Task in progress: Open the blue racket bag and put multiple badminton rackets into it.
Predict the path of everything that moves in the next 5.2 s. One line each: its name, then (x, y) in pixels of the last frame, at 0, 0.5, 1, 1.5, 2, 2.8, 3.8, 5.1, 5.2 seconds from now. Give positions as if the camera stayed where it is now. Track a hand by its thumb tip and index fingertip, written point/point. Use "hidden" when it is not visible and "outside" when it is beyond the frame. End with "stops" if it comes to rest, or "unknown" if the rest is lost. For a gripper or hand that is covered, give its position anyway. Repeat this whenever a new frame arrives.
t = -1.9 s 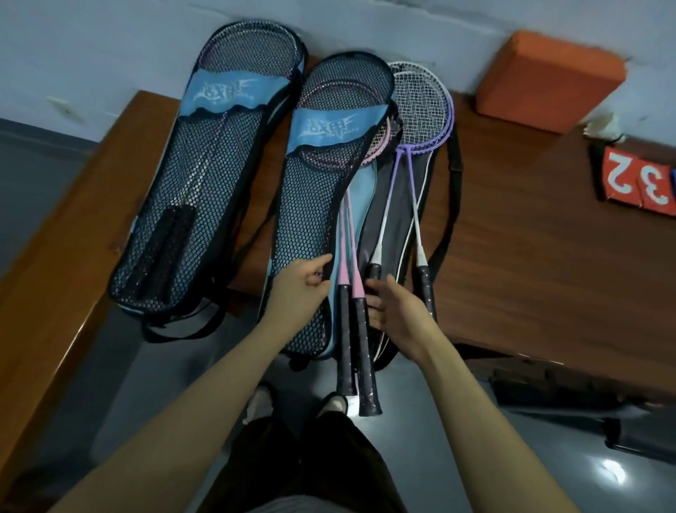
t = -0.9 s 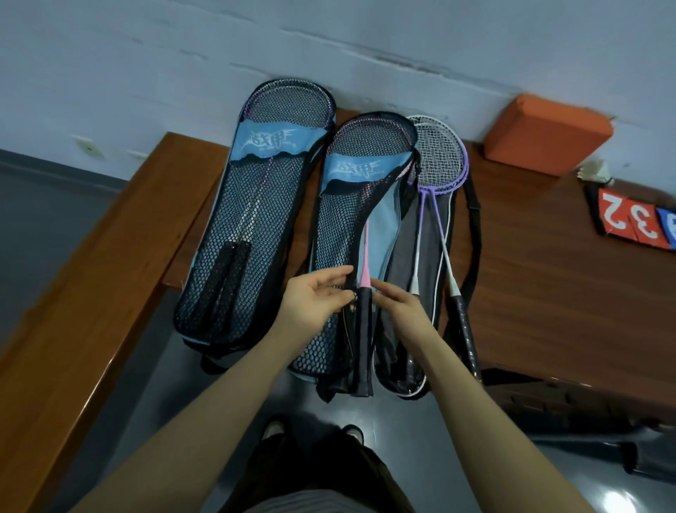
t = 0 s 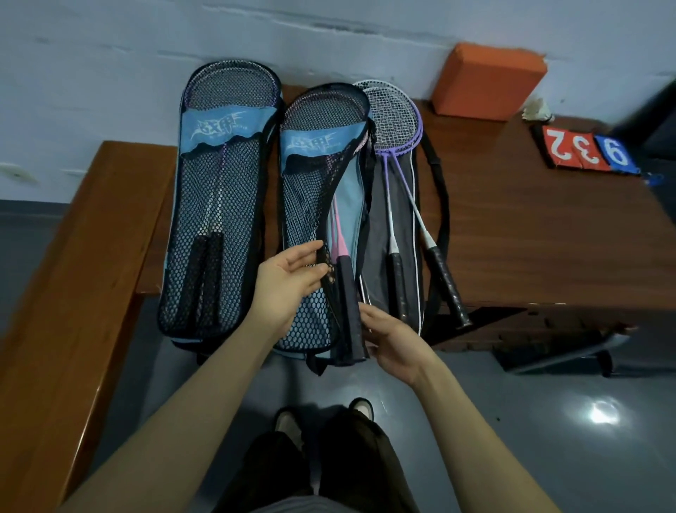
blue mesh racket bag: (317, 212) (312, 215) (313, 214) (338, 220) (357, 233) (378, 232) (395, 232) (354, 191) (355, 185)
pair of pink badminton rackets: (337, 217) (332, 218) (333, 209) (356, 212) (369, 226) (390, 222) (404, 230) (364, 198) (365, 191)
left hand: (326, 267)/(321, 240) (318, 266)/(315, 239) (333, 267)/(340, 243) (362, 306)/(357, 272) (372, 314)/(365, 277) (398, 284)/(394, 262) (425, 316)/(425, 290) (369, 137)/(363, 137) (371, 122)/(366, 127)
right hand: (358, 317)/(341, 306) (344, 330)/(332, 319) (359, 316)/(370, 290) (412, 312)/(374, 290) (398, 329)/(399, 297) (410, 341)/(425, 295) (445, 330)/(459, 321) (374, 161)/(373, 155) (375, 154)/(373, 146)

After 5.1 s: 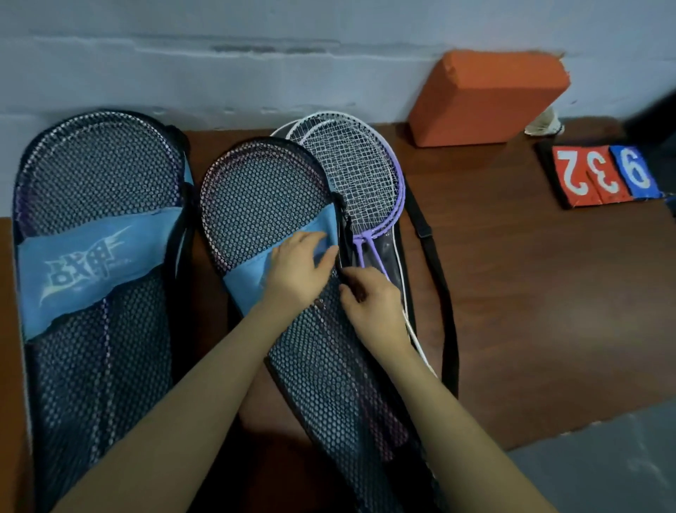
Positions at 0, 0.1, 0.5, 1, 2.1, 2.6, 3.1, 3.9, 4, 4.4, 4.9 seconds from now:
blue mesh racket bag: (322, 338) (322, 338) (324, 332) (329, 316) (341, 326) (342, 331) (343, 346) (379, 387) (385, 403) (393, 426) (420, 458)
pair of pink badminton rackets: (338, 349) (338, 349) (340, 338) (347, 321) (358, 331) (360, 343) (360, 356) (386, 389) (392, 405) (400, 426) (429, 454)
left hand: (331, 244)/(322, 233) (331, 228)/(325, 223) (322, 222)/(321, 203) (311, 209)/(311, 178) (325, 215)/(328, 186) (366, 276)/(371, 271) (356, 254)/(363, 247) (378, 323)/(379, 309) (399, 356)/(406, 333) (432, 416)/(428, 406) (495, 495)/(488, 476)
right hand: (344, 285)/(341, 269) (344, 280)/(339, 264) (352, 259)/(343, 251) (358, 169)/(349, 143) (368, 220)/(359, 221) (389, 287)/(384, 286) (405, 330)/(402, 333) (465, 419)/(465, 425) (462, 430)/(462, 434) (475, 450)/(475, 459) (515, 508)/outside

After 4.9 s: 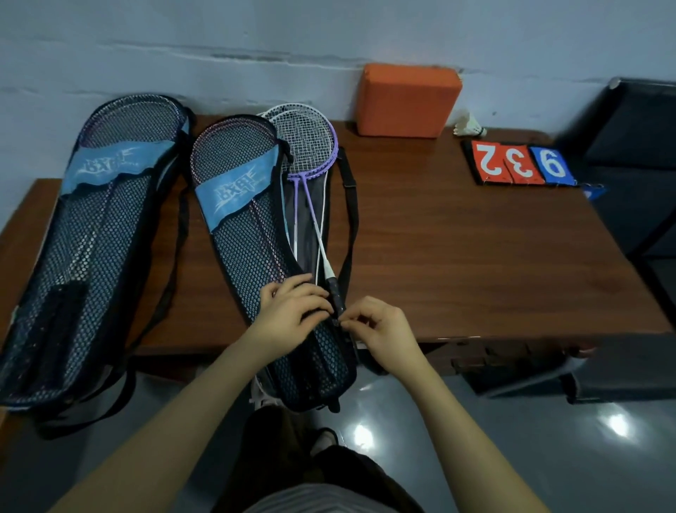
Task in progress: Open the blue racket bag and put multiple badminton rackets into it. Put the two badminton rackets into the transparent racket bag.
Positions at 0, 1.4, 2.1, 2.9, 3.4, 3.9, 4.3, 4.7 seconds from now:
blue mesh racket bag: (269, 259) (273, 243) (255, 253) (250, 245) (165, 241) (79, 228) (89, 241) (115, 247)
pair of pink badminton rackets: (277, 259) (279, 242) (262, 255) (250, 248) (159, 241) (70, 226) (81, 242) (108, 248)
left hand: (329, 309)/(333, 306) (284, 289)/(257, 269) (239, 286)/(216, 266) (216, 259)/(202, 233) (86, 214)/(76, 186) outside (18, 233)/(13, 213) (47, 253)/(55, 252)
right hand: (344, 323)/(340, 323) (311, 264)/(309, 239) (289, 269)/(281, 237) (267, 237)/(264, 217) (165, 199)/(161, 176) (60, 185)/(62, 168) (77, 213)/(83, 197) (117, 247)/(129, 227)

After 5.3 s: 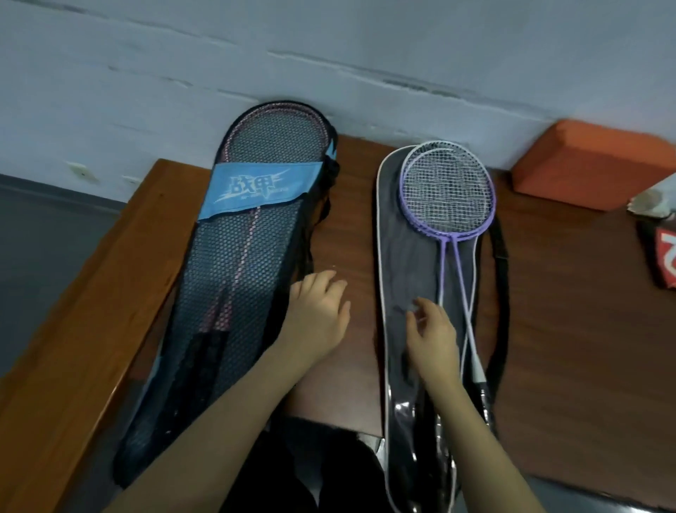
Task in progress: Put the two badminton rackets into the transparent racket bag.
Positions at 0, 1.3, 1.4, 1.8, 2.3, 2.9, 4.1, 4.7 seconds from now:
pair of purple and white badminton rackets: (453, 296) (445, 295) (444, 296) (445, 300) (526, 321) (542, 347) (537, 378) (532, 379)
transparent racket bag with white trim: (423, 301) (421, 303) (419, 302) (405, 310) (411, 302) (402, 307) (411, 293) (415, 309)
left hand: (346, 306)/(340, 296) (405, 301)/(394, 261) (403, 301)/(393, 261) (389, 314)/(375, 279) (462, 322)/(449, 296) (471, 325)/(467, 300) (467, 281)/(468, 265) (472, 297)/(475, 278)
right hand: (411, 313)/(415, 300) (442, 296)/(449, 275) (443, 296)/(448, 274) (443, 302)/(444, 278) (530, 333)/(533, 305) (543, 361)/(549, 329) (543, 405)/(543, 366) (539, 398)/(539, 376)

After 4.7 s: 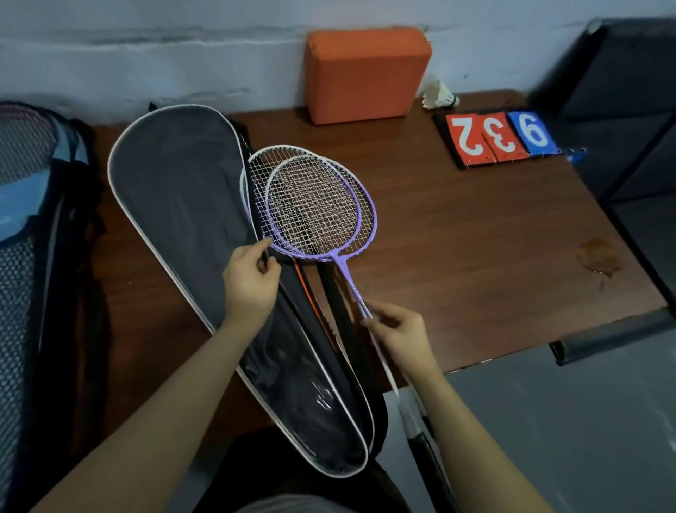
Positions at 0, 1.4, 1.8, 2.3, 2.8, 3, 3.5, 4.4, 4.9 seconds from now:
pair of purple and white badminton rackets: (362, 307) (337, 327) (317, 319) (269, 273) (243, 260) (238, 267) (243, 274) (234, 300) (218, 320)
transparent racket bag with white trim: (245, 288) (234, 300) (249, 293) (225, 288) (188, 273) (194, 280) (205, 294) (204, 331) (187, 339)
left hand: (268, 256)/(267, 235) (269, 264)/(268, 246) (275, 264)/(278, 248) (245, 275)/(251, 256) (220, 260)/(226, 244) (244, 275)/(240, 259) (289, 385)/(265, 352) (267, 402)/(260, 372) (260, 413)/(251, 382)
right hand: (366, 323)/(363, 301) (342, 344)/(332, 323) (325, 334)/(314, 318) (278, 288)/(270, 273) (254, 277)/(253, 259) (282, 299)/(277, 287) (330, 369)/(329, 348) (331, 370)/(319, 375) (313, 406)/(291, 422)

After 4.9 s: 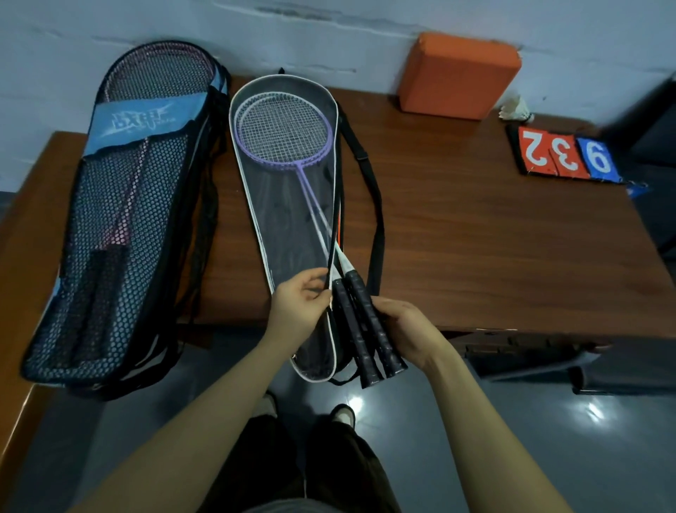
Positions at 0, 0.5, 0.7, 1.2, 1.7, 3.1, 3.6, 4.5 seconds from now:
pair of purple and white badminton rackets: (317, 215) (306, 212) (311, 209) (315, 205) (325, 212) (348, 188) (350, 200) (353, 202)
transparent racket bag with white trim: (294, 220) (290, 220) (294, 218) (302, 214) (313, 218) (344, 208) (352, 215) (353, 205)
left hand: (330, 291)/(327, 269) (323, 276)/(320, 254) (332, 269)/(330, 249) (348, 313)/(338, 266) (343, 296)/(335, 274) (390, 252)/(380, 231) (381, 278)/(390, 264) (389, 271)/(379, 261)
right hand: (369, 300)/(350, 308) (354, 303)/(340, 292) (363, 304)/(349, 290) (355, 282)/(360, 284) (382, 330)/(369, 291) (398, 290)/(398, 258) (412, 301)/(413, 283) (426, 269)/(430, 259)

